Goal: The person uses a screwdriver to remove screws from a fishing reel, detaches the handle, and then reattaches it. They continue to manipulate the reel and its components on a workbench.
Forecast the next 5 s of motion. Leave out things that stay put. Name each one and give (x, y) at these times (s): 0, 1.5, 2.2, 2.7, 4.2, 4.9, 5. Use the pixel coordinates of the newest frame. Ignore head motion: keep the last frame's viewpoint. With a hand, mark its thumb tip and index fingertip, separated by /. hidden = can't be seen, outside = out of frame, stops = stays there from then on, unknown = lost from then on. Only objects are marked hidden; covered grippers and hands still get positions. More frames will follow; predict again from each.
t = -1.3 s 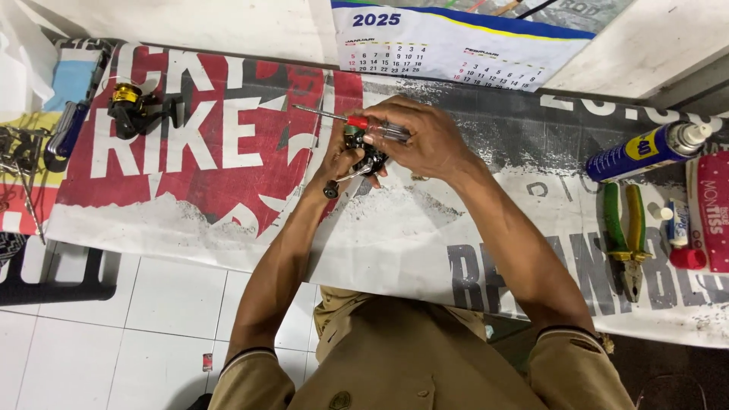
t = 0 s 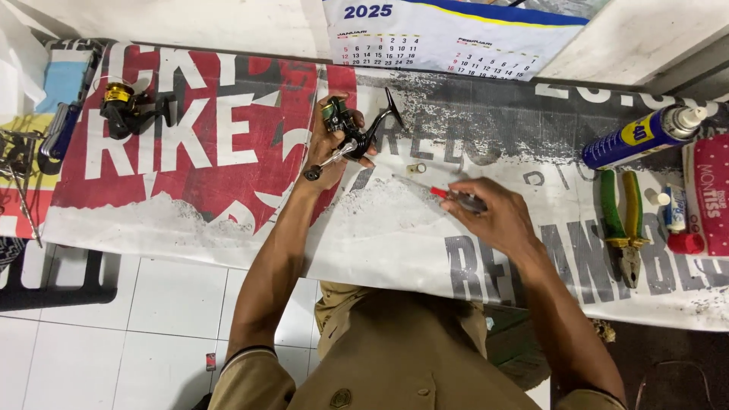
screwdriver with red and clear handle: (442, 195) (437, 180) stops
small silver metal cylinder: (417, 167) hidden hidden hidden (414, 166) (377, 133) (363, 124)
left hand: (341, 130)/(342, 95) (355, 156)/(362, 110) (361, 144)/(358, 100) (360, 144)/(360, 98) (344, 132)/(335, 95) (350, 134)/(338, 99) (349, 137)/(335, 95)
right hand: (448, 208)/(454, 189) (375, 144)/(363, 104) (370, 143)/(372, 132) (369, 139)/(369, 131) (422, 172)/(417, 157) (387, 144)/(388, 134) (374, 133)/(378, 119)

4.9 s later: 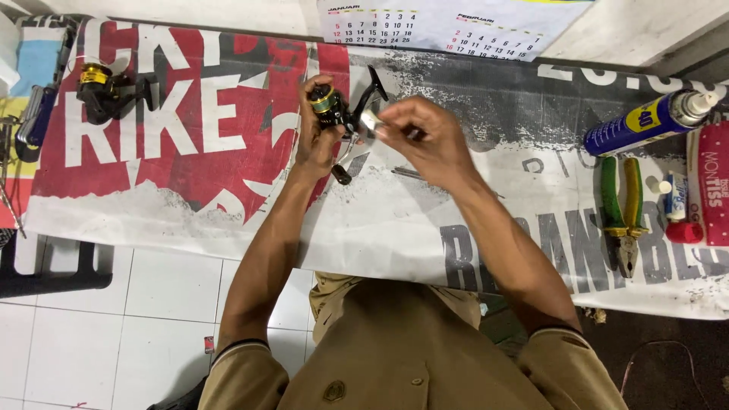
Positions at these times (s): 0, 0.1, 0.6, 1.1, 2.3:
small silver metal cylinder: (370, 120) (355, 110) (348, 105) hidden (343, 104)
right hand: (380, 132)/(382, 121) (366, 120)/(370, 105) (358, 114)/(353, 76) (345, 143)/(321, 109) (352, 108)/(358, 103)

